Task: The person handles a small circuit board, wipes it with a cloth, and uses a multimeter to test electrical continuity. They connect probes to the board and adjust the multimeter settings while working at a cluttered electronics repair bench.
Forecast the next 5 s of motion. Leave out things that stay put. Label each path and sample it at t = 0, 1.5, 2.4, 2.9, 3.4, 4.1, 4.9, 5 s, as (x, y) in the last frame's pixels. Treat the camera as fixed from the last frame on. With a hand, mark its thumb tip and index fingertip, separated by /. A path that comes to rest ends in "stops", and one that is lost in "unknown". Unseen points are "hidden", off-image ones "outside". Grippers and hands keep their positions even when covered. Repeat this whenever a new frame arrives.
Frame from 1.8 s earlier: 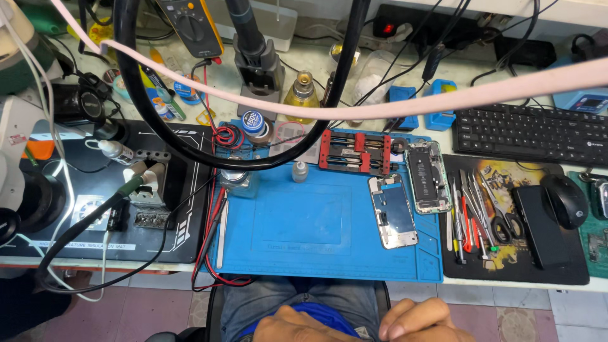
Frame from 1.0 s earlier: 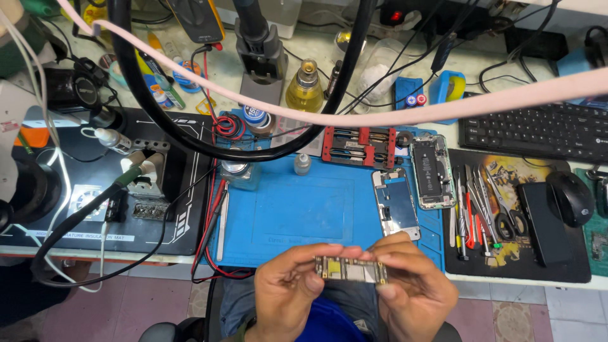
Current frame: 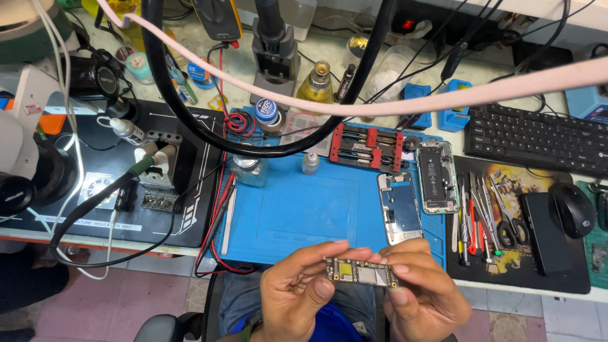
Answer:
small circuit board: (361, 273) (326, 224) (328, 216) stops
crumpled white wiping cloth: hidden hidden hidden hidden hidden (403, 48) (451, 173) (451, 173)
small white cloth wad: hidden hidden hidden hidden hidden hidden (344, 229) (330, 222)
left hand: (333, 286)/(340, 239) (321, 230)/(316, 215) (322, 215)/(315, 194) (320, 213)/(316, 195) (320, 212)/(317, 196) (320, 212)/(318, 196) (352, 232)/(349, 204) (343, 221)/(345, 209)
right hand: (392, 290)/(401, 266) (341, 235)/(340, 221) (396, 70)/(397, 64) (395, 80)/(400, 70) (400, 53)/(402, 45) (421, 27)/(423, 29) (375, 228)/(373, 219) (364, 216)/(361, 205)

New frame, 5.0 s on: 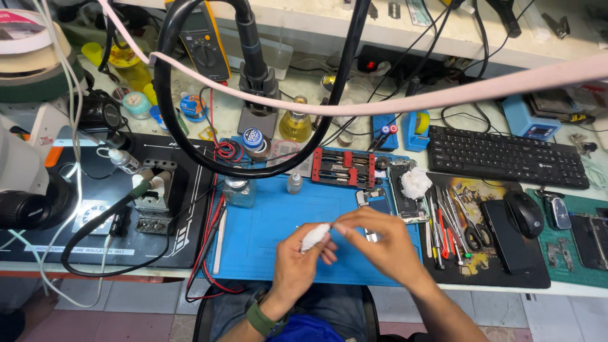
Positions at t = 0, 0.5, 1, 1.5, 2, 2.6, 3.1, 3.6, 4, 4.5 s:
crumpled white wiping cloth: (416, 183) (416, 183) (411, 182) (384, 201) (306, 251) (315, 237) (308, 254) (308, 246) (309, 248) (265, 230)
small white cloth wad: (314, 237) (273, 236) (288, 244) (299, 239) hidden hidden hidden hidden hidden hidden
left hand: (327, 236)/(328, 225) (273, 232)/(278, 246) (294, 242)/(294, 242) (294, 241)/(306, 234) (306, 246)/(303, 250) (313, 243)/(309, 225) (302, 245)/(310, 242) (311, 248)/(307, 240) (298, 242)/(304, 242) (264, 239)/(254, 234)
right hand: (344, 227)/(342, 218) (319, 128)/(322, 128) (420, 176)/(421, 169) (385, 227)/(390, 221) (318, 257)/(313, 239) (323, 242)/(323, 236) (310, 257)/(311, 239) (312, 251)/(315, 237) (308, 258)/(313, 239) (323, 244)/(327, 229)

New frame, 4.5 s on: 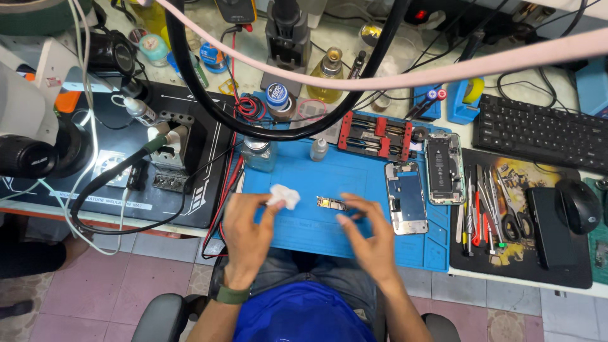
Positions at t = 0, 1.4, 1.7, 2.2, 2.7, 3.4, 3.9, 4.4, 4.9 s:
small circuit board: (332, 203) (344, 226) (338, 219) (337, 213) (346, 224) (344, 235) (266, 205) (265, 223) (274, 220)
crumpled white wiping cloth: (284, 197) (253, 186) stops
left hand: (282, 205)/(272, 199) (325, 228)/(335, 205) (322, 221)/(330, 199) (319, 217)/(327, 196) (326, 228)/(336, 205) (323, 240)/(331, 207) (248, 216)/(249, 183) (243, 238)/(248, 202) (252, 233)/(257, 201)
right hand: (344, 217)/(349, 201) (351, 246)/(371, 215) (336, 280)/(341, 228) (331, 259)/(337, 218) (359, 239)/(374, 216) (359, 247)/(373, 225) (282, 218)/(289, 192) (277, 232)/(287, 205) (286, 226)/(297, 202)

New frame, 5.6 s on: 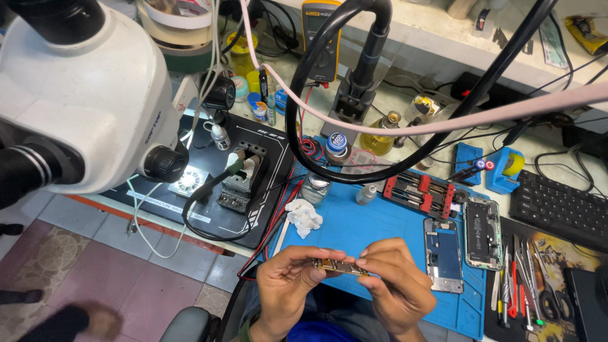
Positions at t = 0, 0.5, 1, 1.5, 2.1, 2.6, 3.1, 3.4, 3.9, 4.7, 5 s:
small circuit board: (340, 266) (436, 261) (424, 239) (410, 245) (405, 253) (406, 253) (324, 233) (269, 217) (298, 228) (322, 238) (330, 239)
crumpled white wiping cloth: (304, 219) (304, 219) (304, 219) (304, 219) (304, 219) (304, 219) (304, 219) (297, 219) (464, 164) (396, 111) (396, 110)
left hand: (320, 268)/(327, 252) (401, 257)/(409, 233) (423, 224)/(424, 209) (420, 239)/(405, 225) (419, 248)/(404, 231) (407, 234)/(403, 219) (308, 226)/(318, 221) (256, 218)/(257, 212) (272, 218)/(301, 213) (291, 230)/(328, 216) (299, 232)/(337, 216)
right hand: (354, 277)/(363, 258) (465, 276)/(468, 255) (446, 259)/(455, 240) (426, 258)/(430, 242) (421, 269)/(421, 255) (418, 269)/(418, 254) (362, 238)/(358, 222) (295, 225)/(303, 213) (452, 170)/(456, 160) (402, 128)/(392, 117) (400, 128)/(390, 119)

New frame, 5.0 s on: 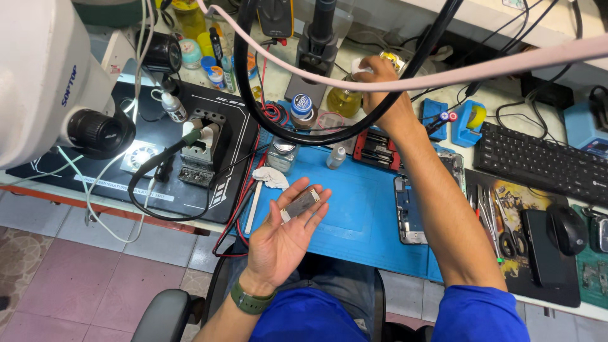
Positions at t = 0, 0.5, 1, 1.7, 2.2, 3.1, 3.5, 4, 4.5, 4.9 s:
small circuit board: (300, 204) (313, 204) (339, 216) (345, 208) (341, 206) (335, 211) (342, 205) (340, 217) (339, 210) (334, 196)
crumpled white wiping cloth: (361, 66) (414, 121) (372, 197) (353, 212) (393, 200) (371, 215) (345, 219) (366, 199) (382, 202) (429, 257)
left hand: (268, 200)/(307, 181) (286, 208)/(317, 179) (323, 225)/(342, 185) (315, 223)/(342, 185) (316, 214)/(342, 179) (313, 221)/(340, 182) (318, 222)/(342, 181) (326, 225)/(348, 184) (316, 218)/(344, 184) (295, 181)/(351, 165)
right hand: (367, 87)/(356, 78) (408, 129)/(412, 119) (348, 219)/(358, 204) (339, 223)/(348, 208) (375, 212)/(383, 199) (349, 224)/(359, 211) (344, 229)/(351, 216) (354, 217)/(359, 205) (355, 221)/(364, 210) (414, 262)/(397, 256)

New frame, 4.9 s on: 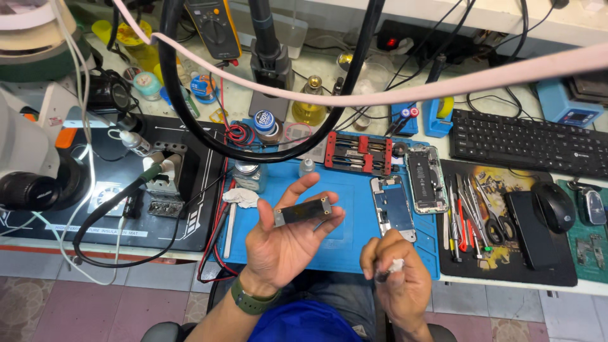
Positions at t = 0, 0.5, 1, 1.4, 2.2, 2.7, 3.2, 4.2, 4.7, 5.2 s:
small circuit board: (303, 211) (365, 182) (312, 213) (296, 209) (310, 212) (316, 221) (322, 230) stops
crumpled white wiping cloth: (394, 267) (396, 251) (360, 91) (322, 80) (363, 243) (383, 245) (327, 278) (353, 204) (325, 228) (351, 216)
left hand: (256, 204)/(316, 177) (323, 151)/(390, 157) (285, 197)/(329, 199) (269, 199)/(312, 187) (307, 222)/(308, 191) (314, 247)/(342, 216) (315, 276)/(324, 276) (319, 241)/(311, 233) stops
right hand: (389, 268)/(374, 264) (398, 246)/(385, 240) (351, 98)/(355, 86) (320, 84)/(322, 76) (360, 237)/(359, 228) (379, 241)/(374, 235) (320, 284)/(324, 270) (345, 209)/(348, 199) (324, 231)/(322, 222) (343, 220)/(341, 214)

